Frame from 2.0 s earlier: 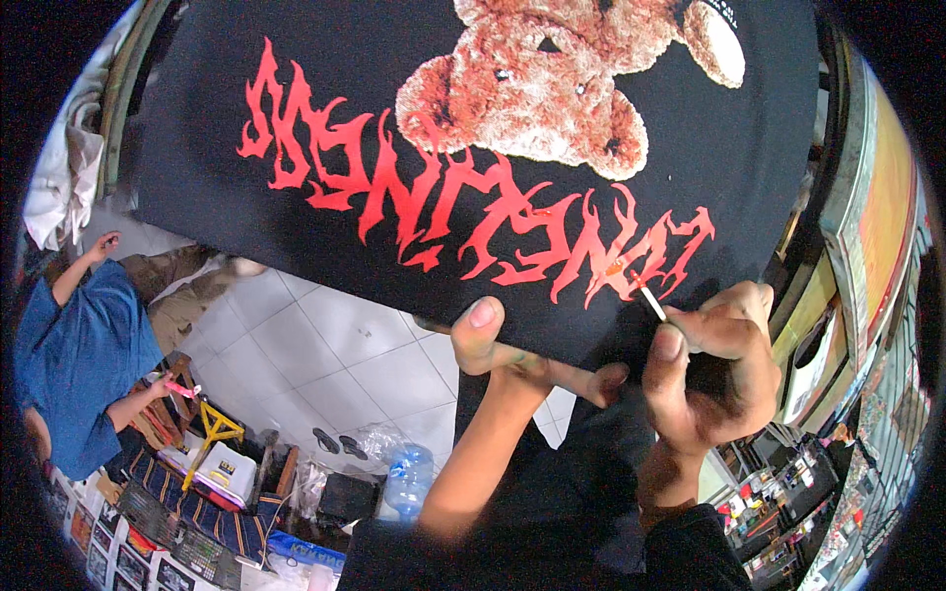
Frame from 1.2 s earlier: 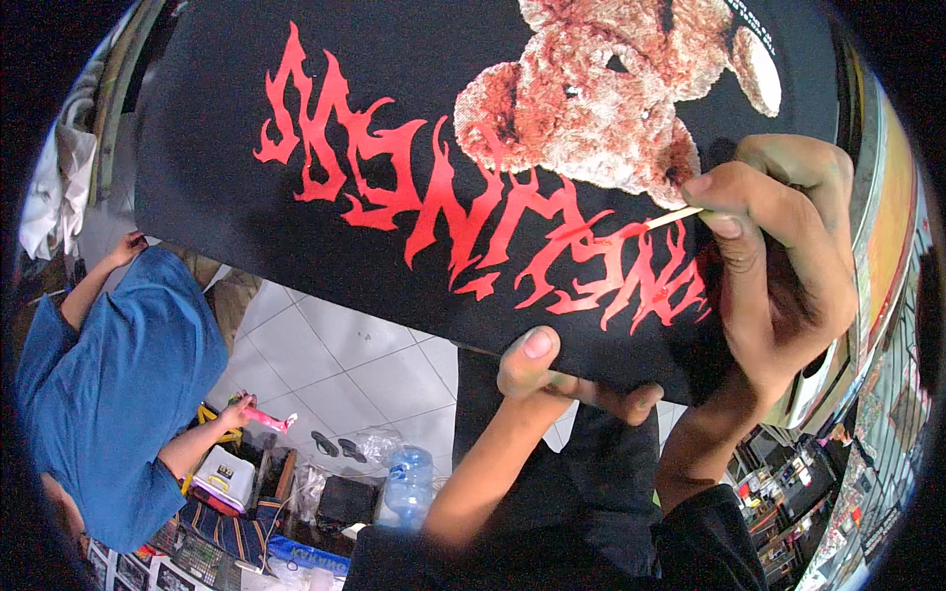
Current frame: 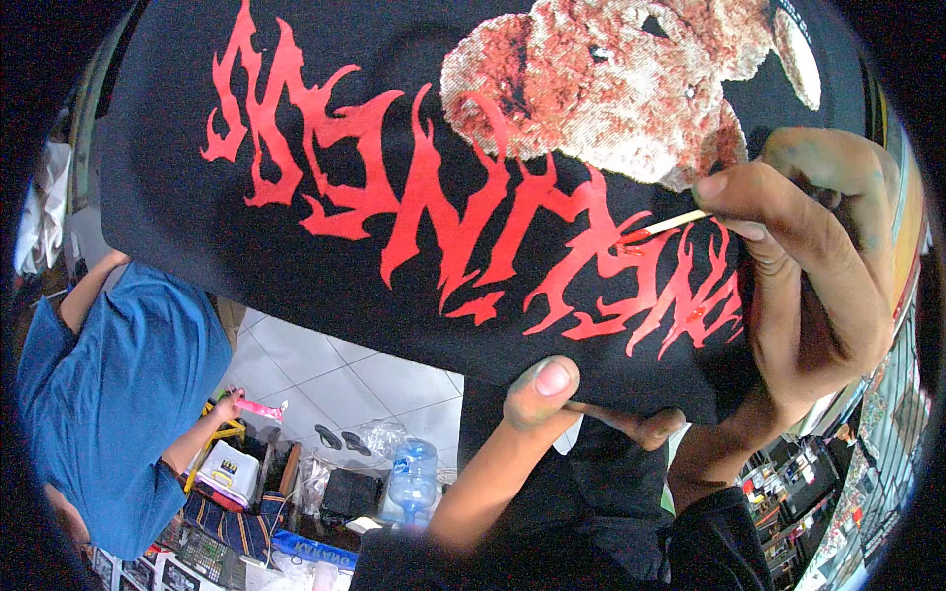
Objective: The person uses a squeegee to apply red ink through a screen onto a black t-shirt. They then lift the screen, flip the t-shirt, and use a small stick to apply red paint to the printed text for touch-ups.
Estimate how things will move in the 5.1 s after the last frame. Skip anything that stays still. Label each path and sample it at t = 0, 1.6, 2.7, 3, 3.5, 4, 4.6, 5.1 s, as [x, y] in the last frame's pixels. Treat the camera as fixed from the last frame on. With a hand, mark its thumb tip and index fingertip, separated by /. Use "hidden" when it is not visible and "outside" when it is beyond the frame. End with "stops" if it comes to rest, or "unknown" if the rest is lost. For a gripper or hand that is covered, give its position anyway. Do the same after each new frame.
small wooden stick with red tip: [664, 226] [641, 220] [673, 239] [663, 216] [669, 220] [670, 227] [698, 213] [810, 244]
left hand: [520, 354]/[651, 285] [550, 367]/[635, 293] [580, 362]/[659, 292] [577, 354]/[656, 289] [577, 359]/[659, 304] [573, 366]/[659, 303] [639, 401]/[622, 274] [674, 373]/[590, 311]
right hand: [722, 226]/[725, 167] [692, 216]/[694, 155] [739, 230]/[740, 180] [724, 207]/[723, 157] [734, 223]/[736, 176] [729, 226]/[731, 179] [744, 210]/[764, 174] [819, 250]/[822, 233]

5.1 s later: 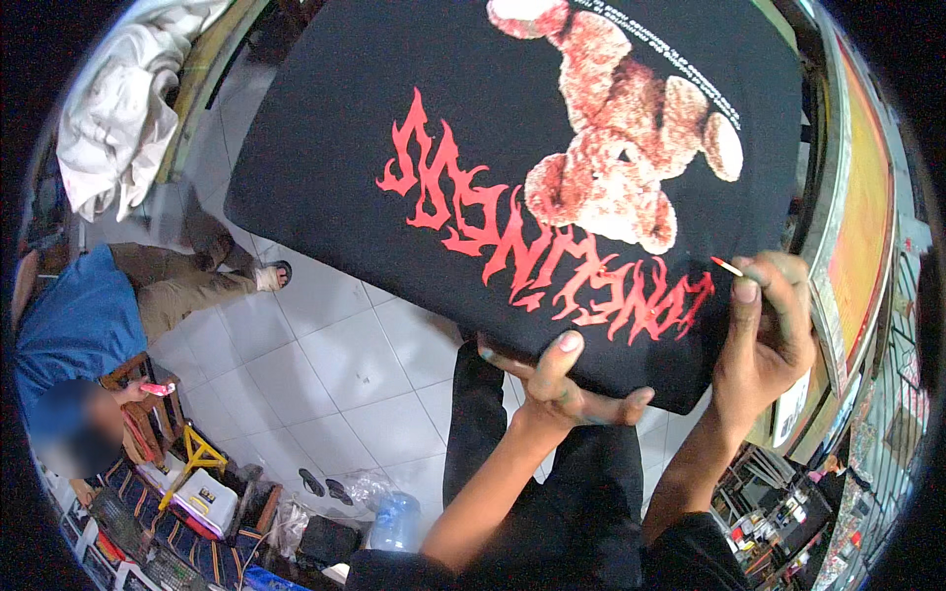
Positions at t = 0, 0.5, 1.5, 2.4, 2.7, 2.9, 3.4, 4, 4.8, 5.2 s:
small wooden stick with red tip: [729, 267] [739, 266] [730, 239] [755, 270] [693, 316] [690, 319] [666, 317] stops
left hand: [650, 390]/[584, 334] [417, 371]/[306, 316] [311, 114]/[263, 84] [308, 121]/[268, 91] [307, 118]/[272, 88] [295, 127]/[265, 94] [285, 128]/[259, 93] [271, 144]/[252, 93] [277, 141]/[254, 92] [270, 133]/[248, 90]
right hand: [735, 270]/[737, 259] [740, 281]/[742, 272] [736, 268]/[737, 261] [753, 295]/[760, 289] [690, 343]/[702, 338] [686, 344]/[702, 338] [665, 348]/[688, 338] [657, 350]/[681, 336] [627, 367]/[681, 328] [652, 353]/[679, 338]

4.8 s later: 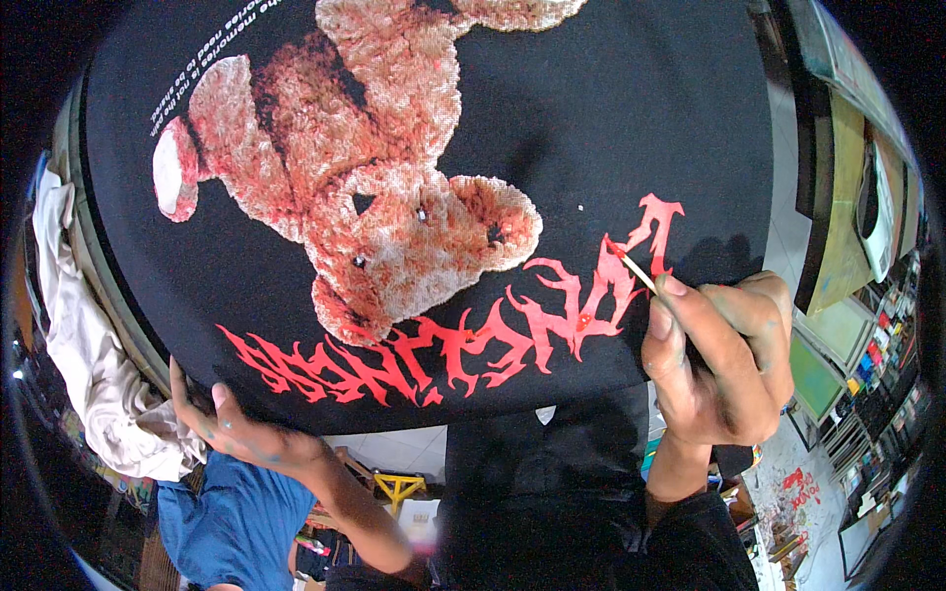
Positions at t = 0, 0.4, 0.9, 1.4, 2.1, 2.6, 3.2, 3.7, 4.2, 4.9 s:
small wooden stick with red tip: [634, 269] [640, 268] [640, 276] [641, 266] [642, 266] [641, 264] [639, 265] [634, 269] [633, 254] [741, 256]
left hand: [217, 397]/[181, 359] [211, 391]/[179, 356] [217, 396]/[181, 358] [215, 398]/[178, 360] [216, 397]/[183, 357] [215, 394]/[177, 360] [215, 399]/[185, 363] [225, 398]/[178, 360] [236, 365]/[183, 348] [248, 306]/[191, 319]
right hand: [632, 326]/[658, 284] [647, 311]/[669, 285] [650, 315]/[666, 290] [654, 317]/[670, 292] [655, 310]/[680, 282] [667, 296]/[685, 280] [654, 302]/[674, 280] [653, 300]/[673, 284] [654, 291]/[677, 274] [753, 280]/[729, 260]

